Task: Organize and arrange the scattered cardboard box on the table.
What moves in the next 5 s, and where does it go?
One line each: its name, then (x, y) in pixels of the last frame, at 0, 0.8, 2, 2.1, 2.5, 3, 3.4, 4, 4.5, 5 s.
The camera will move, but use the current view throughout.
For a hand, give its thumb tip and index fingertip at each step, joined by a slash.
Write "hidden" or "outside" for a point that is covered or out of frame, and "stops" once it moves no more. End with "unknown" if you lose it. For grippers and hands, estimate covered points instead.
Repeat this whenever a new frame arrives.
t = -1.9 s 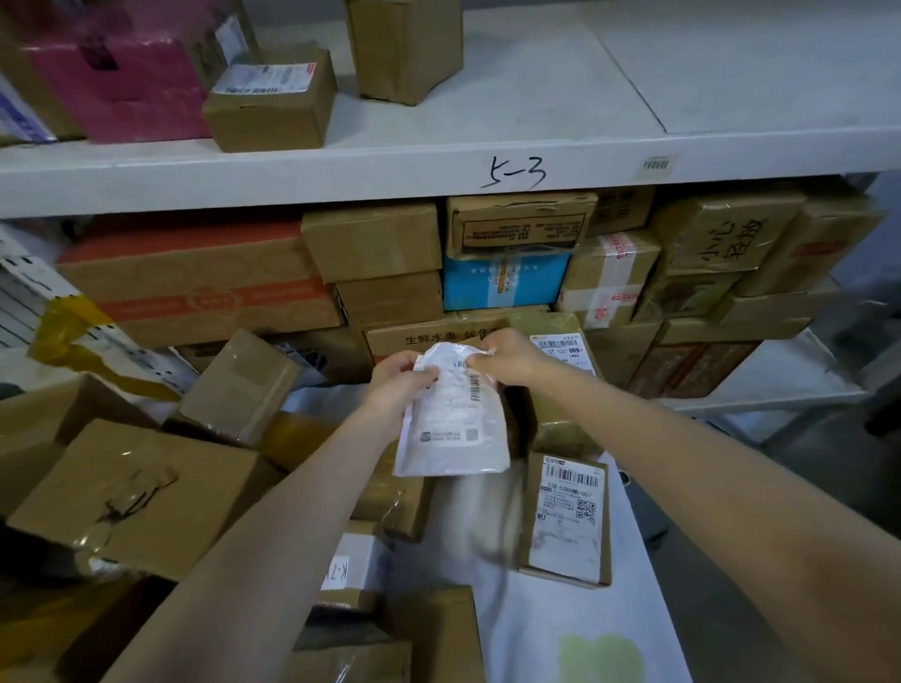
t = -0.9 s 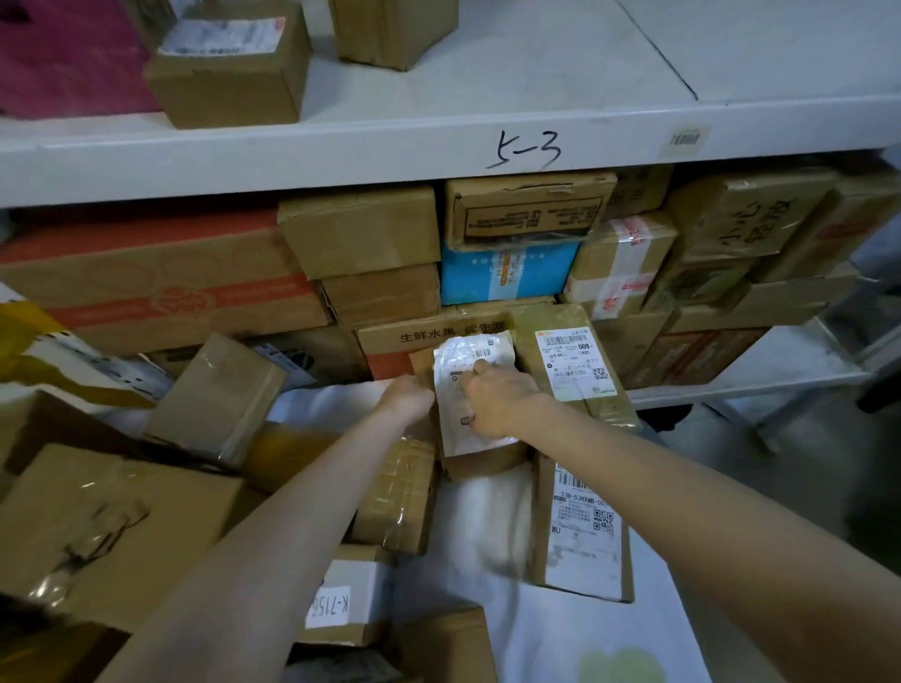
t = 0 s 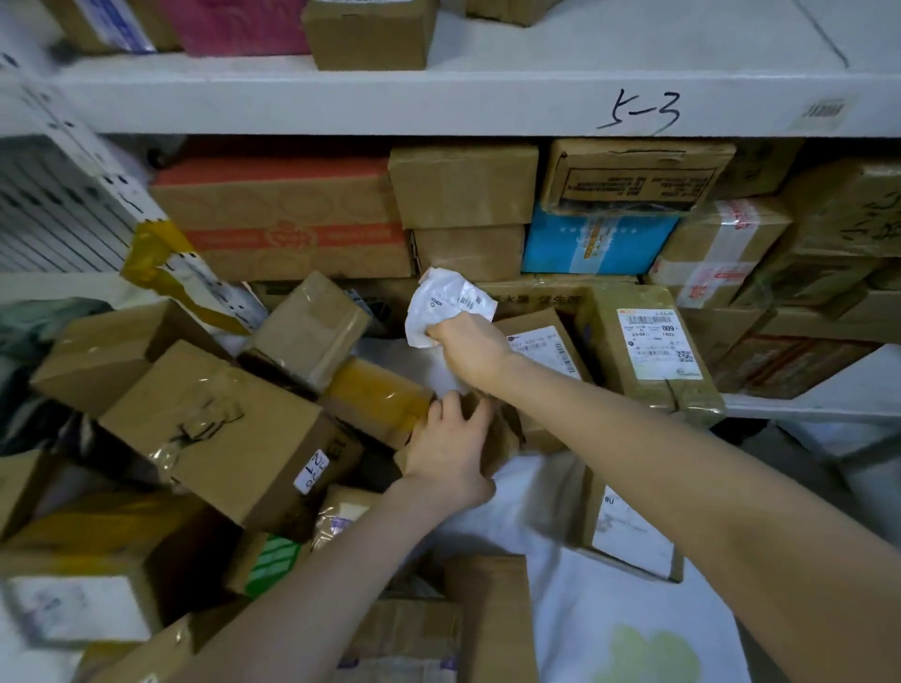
white plastic mailer bag: (446, 306) (434, 351) (206, 450) (180, 461) (227, 453) stops
large long cardboard box with green print: (225, 434) (225, 434) (188, 416) (161, 366) (126, 337) (367, 404) (544, 303) (511, 403) (553, 479) (703, 609)
small cardboard box with QR-code label: (631, 530) (631, 530) (631, 530) (631, 530) (631, 530) (631, 530) (631, 530) (644, 527) (733, 565) (899, 371)
small tape-wrapped cardboard box: (472, 437) (495, 467) (482, 491) stops
left hand: (492, 480)/(489, 390) (510, 499)/(494, 422) unknown
right hand: (455, 342)/(437, 333) (454, 380)/(453, 378) (181, 453)/(262, 353) (182, 394)/(244, 353) (246, 456)/(197, 439) (406, 485)/(420, 424) (602, 359)/(571, 344) (573, 503)/(673, 454) (679, 530)/(725, 466) (733, 403)/outside

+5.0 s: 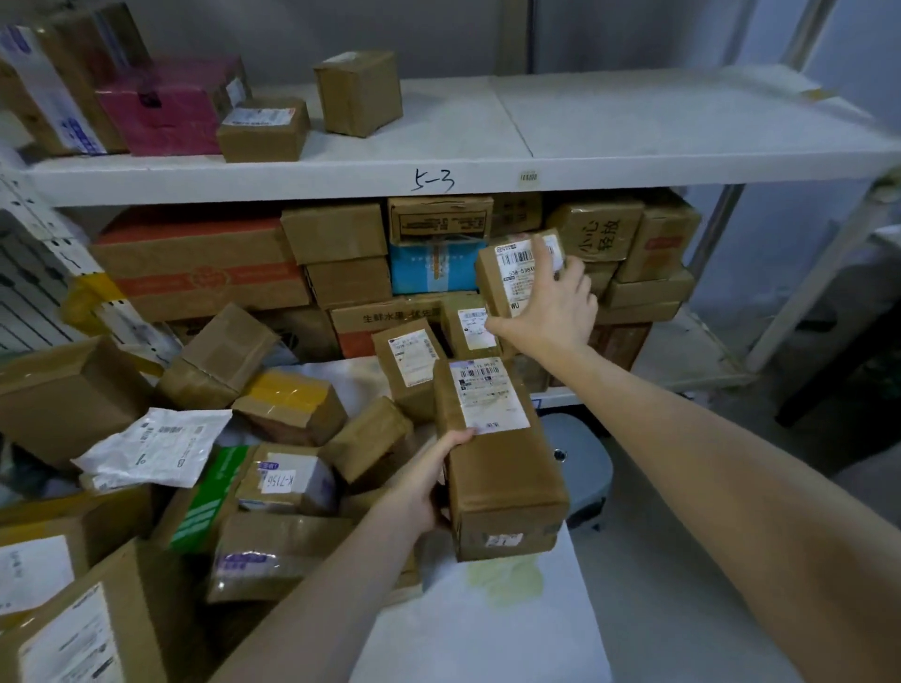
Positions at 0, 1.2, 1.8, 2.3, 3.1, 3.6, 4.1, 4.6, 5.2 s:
small cardboard box with QR-code label: (521, 276) (500, 304) (497, 305) (431, 303) (404, 419) (345, 328) (355, 327) (362, 357) (338, 349)
small tape-wrapped cardboard box: (369, 441) (369, 441) (369, 441) (384, 436) (311, 374) (271, 345) (288, 347) (276, 360) (292, 356)
left hand: (487, 432)/(477, 449) (406, 355)/(390, 351) (416, 351)/(390, 341) (400, 447)/(372, 387) (303, 346)/(273, 367) (243, 331)/(264, 343) (256, 345)/(287, 344) (252, 358)/(304, 355) (279, 347)/(333, 354)
right hand: (482, 319)/(540, 237) (466, 307)/(523, 282) (468, 308)/(530, 275) (408, 306)/(463, 270) (359, 421)/(414, 362) (314, 337)/(367, 312) (323, 325)/(374, 315) (352, 351)/(373, 339) (307, 342)/(292, 323)

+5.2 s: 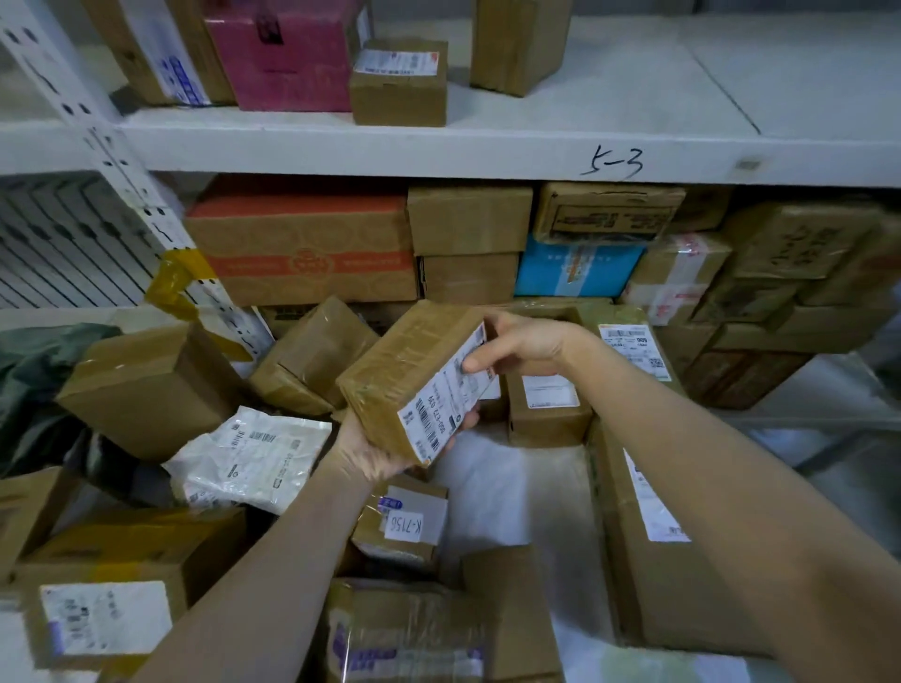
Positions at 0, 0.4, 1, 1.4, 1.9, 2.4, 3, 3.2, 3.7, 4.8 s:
small tape-wrapped cardboard box: (420, 382) (463, 355) (549, 480) (564, 486) (558, 499) stops
cardboard box with yellow tape and red-edged label: (394, 424) (394, 424) (394, 424) (394, 424) (387, 412) (402, 435) (469, 353) (450, 362) (463, 434) (487, 314)
medium cardboard box with clear tape: (315, 356) (315, 356) (315, 356) (315, 356) (315, 356) (315, 356) (315, 356) (315, 356) (315, 356) (348, 379)
left hand: (402, 367)/(464, 380) (431, 349)/(452, 352) (546, 458)/(535, 447) (551, 437)/(549, 451) (429, 417)/(438, 406) (413, 489)/(405, 494) (409, 381)/(433, 386) (404, 358)/(442, 354) (432, 382)/(452, 409) (365, 428)/(422, 347)
right hand: (458, 381)/(426, 343) (480, 360)/(473, 356) (564, 397)/(570, 393) (562, 459)/(556, 444) (474, 435)/(474, 407) (411, 455)/(409, 387) (502, 356)/(447, 407) (476, 383)/(423, 441) (482, 424)/(487, 418) (508, 321)/(499, 323)

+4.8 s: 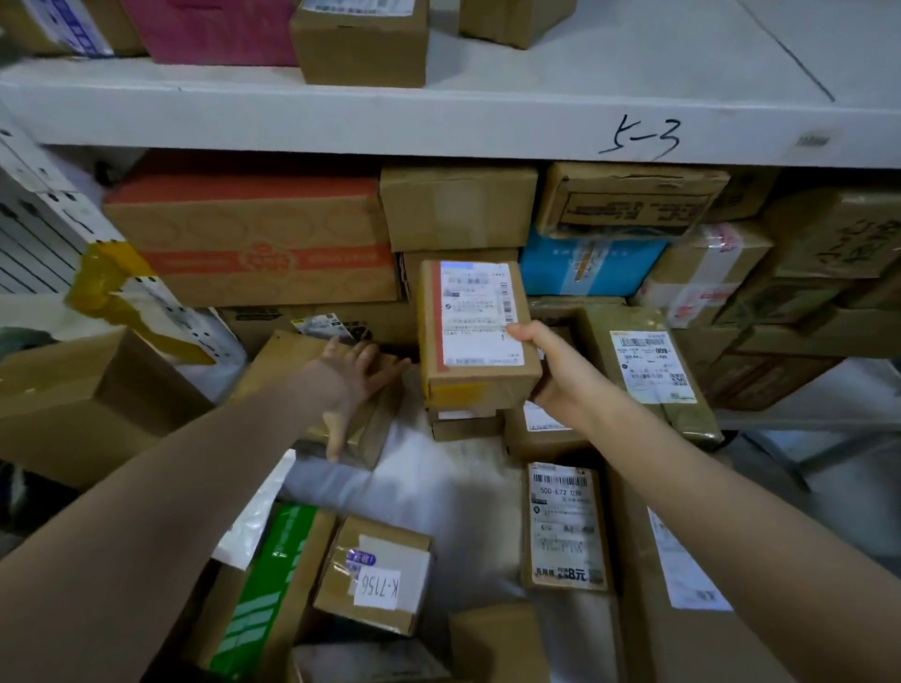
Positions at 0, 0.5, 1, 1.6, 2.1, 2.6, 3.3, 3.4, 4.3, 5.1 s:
cardboard box with yellow tape and red-edged label: (477, 332) (457, 351) (360, 383) (382, 391) (366, 410) stops
medium cardboard box with clear tape: (317, 394) (285, 350) (202, 317) (213, 345) (271, 335) (473, 379) (485, 468) (518, 456) (548, 413) outside
small cardboard box with K-7156 sticker: (374, 575) (374, 575) (374, 575) (374, 575) (374, 575) (374, 575) (374, 575) (374, 575) (344, 446) outside
left hand: (336, 455)/(403, 356) (336, 404)/(327, 282) (277, 321)/(151, 229) (292, 356)/(174, 264) (376, 425)/(229, 285) (316, 415)/(309, 375) (504, 493)/(397, 381) (488, 471)/(444, 403) (362, 448)/(324, 462) outside
right hand: (503, 334)/(493, 334) (469, 349)/(502, 329) (348, 368)/(401, 373) (400, 412)/(384, 385) (418, 327)/(351, 404) (554, 371)/(514, 366) (503, 465)/(506, 416) (526, 425)/(521, 407) (643, 404)/(548, 376) outside

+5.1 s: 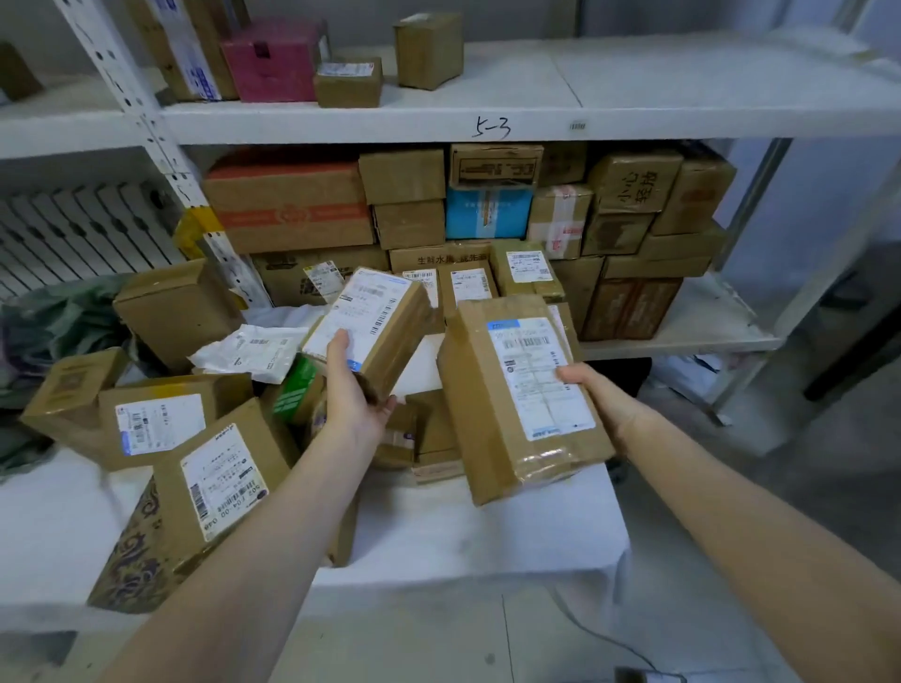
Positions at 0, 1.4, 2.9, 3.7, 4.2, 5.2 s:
medium cardboard box with clear tape: (524, 394) (299, 284) (307, 296) stops
small cardboard box with K-7156 sticker: (367, 330) (234, 245) (340, 254) (419, 331) (422, 337) (422, 339)
cardboard box with purple-printed tape: (394, 434) (394, 434) (394, 434) (394, 434) (394, 434) (341, 428)
left hand: (355, 329)/(364, 348) (205, 246)/(236, 251) (324, 271)/(335, 275) (414, 348)/(418, 351) (411, 348)/(406, 347) (321, 331)/(329, 329)
right hand: (541, 381)/(521, 388) (289, 260)/(320, 264) (350, 248)/(347, 260) (460, 299)/(453, 292) (441, 328)/(440, 327) (357, 461)/(306, 375)

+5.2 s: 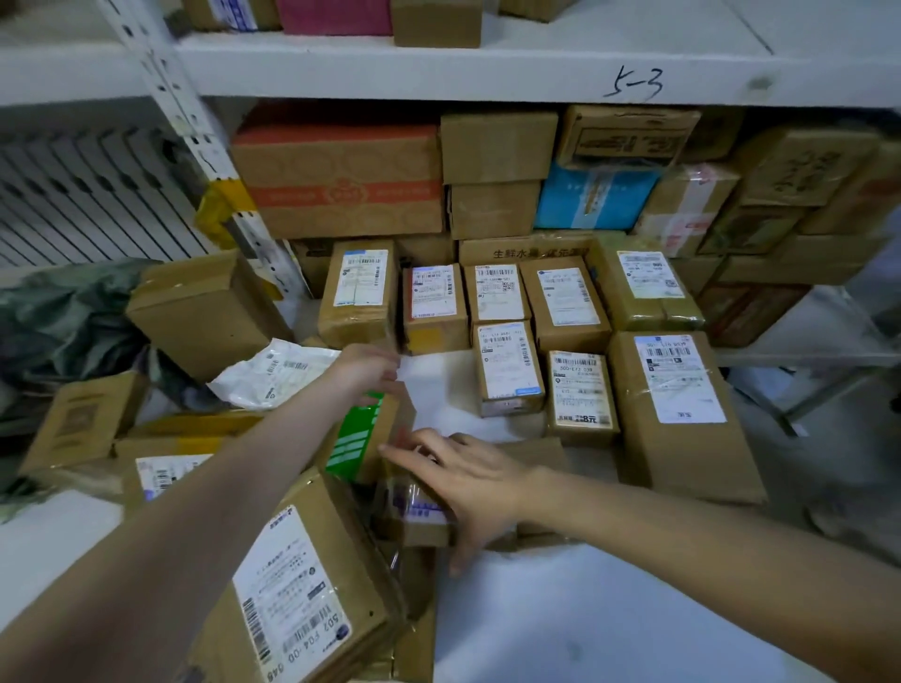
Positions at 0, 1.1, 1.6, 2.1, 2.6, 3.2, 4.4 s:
cardboard box with purple-printed tape: (420, 496) (495, 461) (621, 459) (691, 655) (695, 583) (705, 593) (705, 593)
flat plain cardboard box: (532, 472) (532, 472) (532, 472) (532, 472) (532, 472) (532, 472) (492, 441)
left hand: (394, 367)/(404, 363) (539, 508)/(428, 396) (599, 550)/(526, 498) (711, 659)/(646, 558) (699, 650)/(686, 585) (541, 573)/(556, 553) (478, 437)/(484, 436)
right hand: (452, 560)/(384, 439) (521, 485)/(549, 397) (708, 524)/(659, 464) outside/(681, 607) (726, 574)/(730, 562) (630, 549)/(625, 521) (533, 449)/(509, 464)

